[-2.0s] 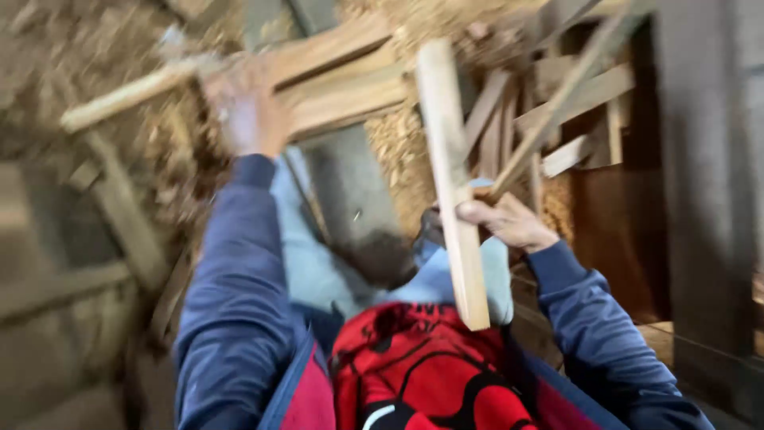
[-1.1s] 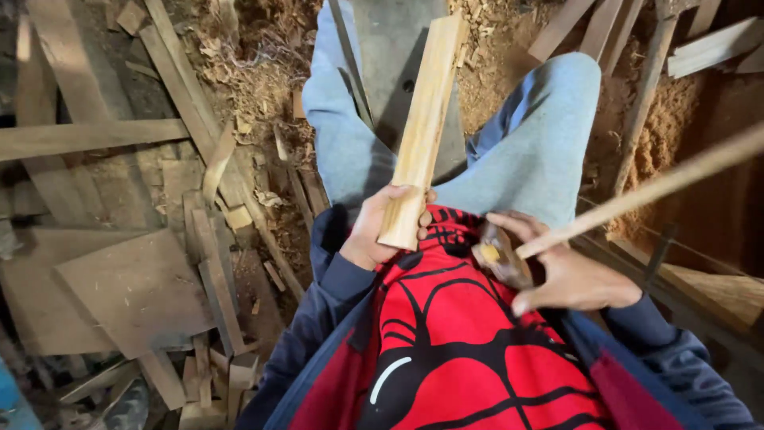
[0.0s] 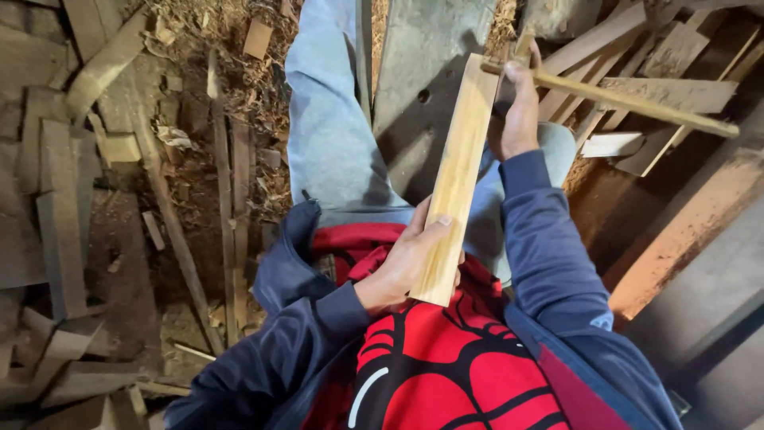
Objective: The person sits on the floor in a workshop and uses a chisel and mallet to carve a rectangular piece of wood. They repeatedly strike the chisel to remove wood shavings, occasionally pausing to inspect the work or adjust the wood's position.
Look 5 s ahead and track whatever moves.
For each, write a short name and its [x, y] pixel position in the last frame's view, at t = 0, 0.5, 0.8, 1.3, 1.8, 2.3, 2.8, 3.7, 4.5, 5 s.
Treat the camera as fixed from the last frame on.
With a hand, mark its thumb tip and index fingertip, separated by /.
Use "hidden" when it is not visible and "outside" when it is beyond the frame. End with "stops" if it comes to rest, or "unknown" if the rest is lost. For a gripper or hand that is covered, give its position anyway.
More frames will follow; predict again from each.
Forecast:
wooden marking gauge with long beam: [573, 87] [568, 92] [571, 101] [594, 86] [569, 258] [568, 245] [587, 296] [580, 109] [564, 103] [665, 257]
yellowish wooden plank: [457, 179] [459, 181] [457, 178] [455, 175] [473, 147] [473, 149] [465, 141] outside outside outside
pale pinkish mortised plank: [560, 96] [560, 96] [560, 96] [560, 96] [560, 96] [560, 96] [560, 96] [560, 96] [570, 95] [658, 130]
light tan grained plank: [570, 106] [570, 106] [570, 106] [570, 106] [570, 106] [570, 106] [570, 106] [570, 106] [576, 105] [657, 145]
left hand: [449, 221]/[449, 200] [448, 220]/[446, 200] [447, 220]/[445, 199] [445, 209]/[444, 191] [474, 168]/[463, 152] [474, 171]/[464, 159] [463, 178]/[449, 162] outside outside [601, 173]/[577, 141]
right hand: [510, 71]/[519, 46] [512, 73]/[519, 52] [507, 86]/[519, 57] [545, 45]/[544, 28] [494, 240]/[500, 211] [489, 246]/[490, 212] [514, 306]/[535, 242] [556, 116]/[578, 132] [554, 123]/[555, 126] [630, 220]/[637, 222]

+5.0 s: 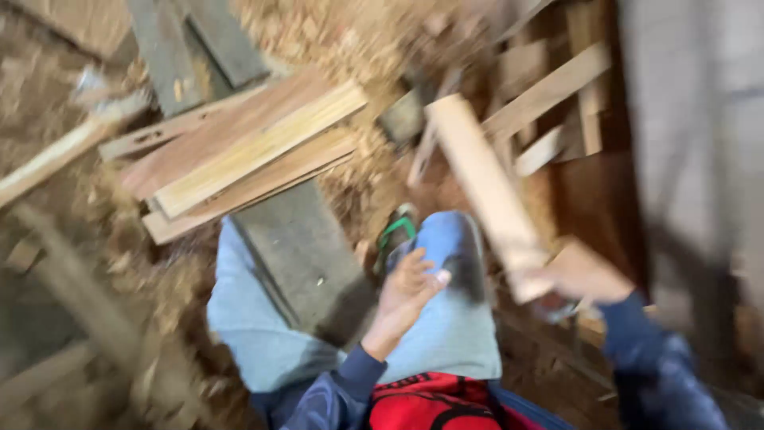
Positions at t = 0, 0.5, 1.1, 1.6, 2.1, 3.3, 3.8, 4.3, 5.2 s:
wooden marking gauge with long beam: [567, 293] [518, 421] outside [508, 383] [392, 257] [350, 249] [419, 302] [442, 424] outside
pale pinkish mortised plank: [487, 191] [289, 295] [285, 268] [324, 366] [329, 359] [323, 365] [326, 346] [346, 342] [340, 343]
light tan grained plank: [501, 197] [333, 314] [320, 301] [270, 279] stops
left hand: [443, 276]/[424, 250] [326, 300]/[309, 287] [328, 295]/[284, 288] [353, 379]/[338, 352] [362, 373]/[296, 337] [346, 396]/[298, 342] [337, 390]/[331, 350] [336, 348]/[337, 329] [334, 359]/[320, 321]
right hand: [514, 279]/[526, 273] [499, 377]/[477, 375] outside outside/[449, 390] [331, 263]/[327, 247] [304, 258]/[305, 256] [377, 301]/[366, 276] outside/[376, 409] outside/[426, 410]

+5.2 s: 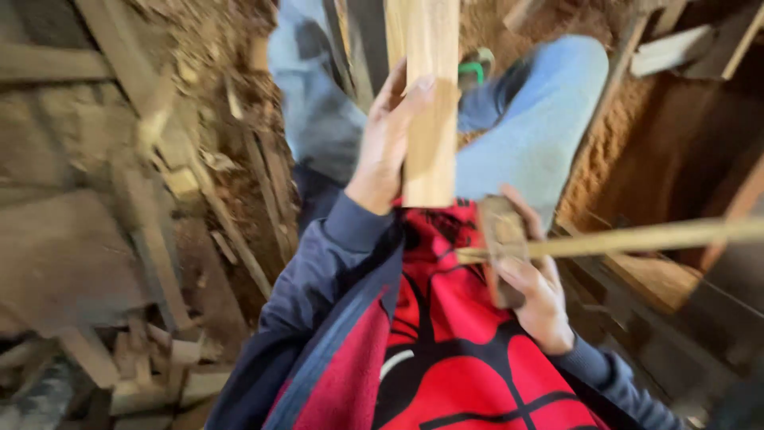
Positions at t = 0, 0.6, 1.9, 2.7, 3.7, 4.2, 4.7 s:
wooden marking gauge with long beam: [573, 245] [621, 152] [631, 159] [604, 78] [554, 34] [548, 26] [587, 29]
light tan grained plank: [395, 36] [395, 36] [380, 119] [398, 87] [437, 112] [440, 111] [419, 72]
left hand: [431, 90]/[412, 59] outside [441, 7]/outside [337, 158]/[319, 150] [417, 176]/[402, 128] [415, 181]/[399, 135] [416, 157]/[384, 109]
right hand: [506, 261]/[509, 192] [591, 154]/[567, 112] [602, 160]/[598, 109] [541, 32]/[544, 28] [495, 15]/[497, 11] [492, 9]/[487, 12] outside

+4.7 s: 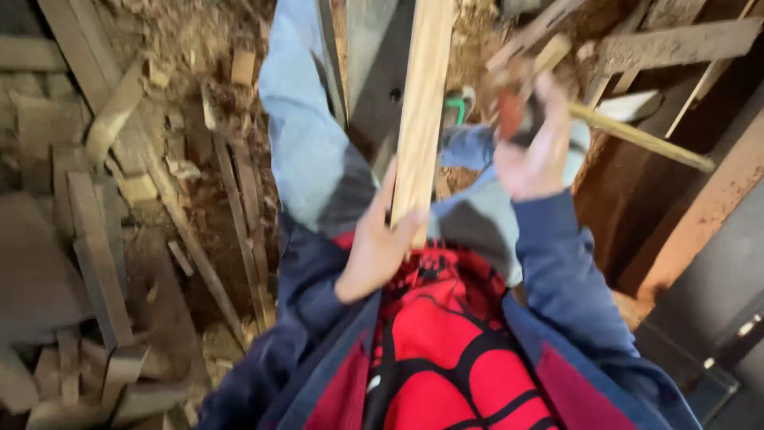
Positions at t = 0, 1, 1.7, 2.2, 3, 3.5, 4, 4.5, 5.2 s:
wooden marking gauge with long beam: [591, 117] [542, 211] [502, 229] outside [578, 2] [725, 176] [655, 267] [578, 291] [565, 290]
light tan grained plank: [423, 119] [442, 150] [421, 82] [412, 12] outside outside outside outside hidden
tan plank with mortise slots: [534, 31] [534, 31] [534, 31] [534, 31] outside [762, 91] [653, 202] [536, 201] [485, 202]
left hand: [422, 213]/[392, 161] [457, 246]/[422, 173] [371, 180]/[388, 177] [335, 83]/[324, 42] [389, 51]/[392, 50] [691, 72]/[693, 65] [636, 271]/[640, 308] [561, 192]/[534, 148] [500, 121]/[507, 146]
right hand: [545, 74]/[530, 71] [470, 202]/[483, 172] [437, 265]/[438, 231] outside [560, 27]/[560, 39] [656, 184]/[656, 163] [567, 264]/[558, 253] [497, 279]/[490, 255] [492, 304]/[512, 241]

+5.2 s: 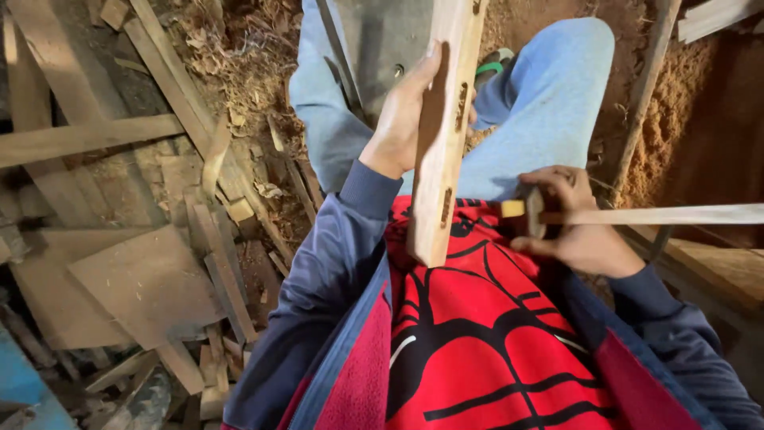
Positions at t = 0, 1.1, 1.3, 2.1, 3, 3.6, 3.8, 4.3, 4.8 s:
wooden marking gauge with long beam: [597, 217] [562, 25] [556, 30] [561, 31] [543, 160] [541, 197] [541, 191] [534, 180] [547, 167]
tan plank with mortise slots: [446, 125] [432, 142] [433, 134] [437, 135] [426, 120] [423, 124] [421, 121] [422, 120] [428, 107]
left hand: [436, 44]/[472, 72] [439, 142]/[432, 116] [438, 139]/[431, 113] [438, 138]/[435, 121] [430, 111]/[433, 92] [422, 115]/[428, 100] [420, 115]/[427, 100] [421, 112]/[421, 95] [424, 108]/[421, 97]
right hand: [517, 246]/[525, 176] [482, 30]/[478, 28] [482, 35]/[493, 9] [490, 29]/[491, 21] [489, 159]/[474, 135] [466, 212]/[473, 172] [457, 211]/[471, 165] [453, 199]/[465, 161] [459, 198]/[470, 149]

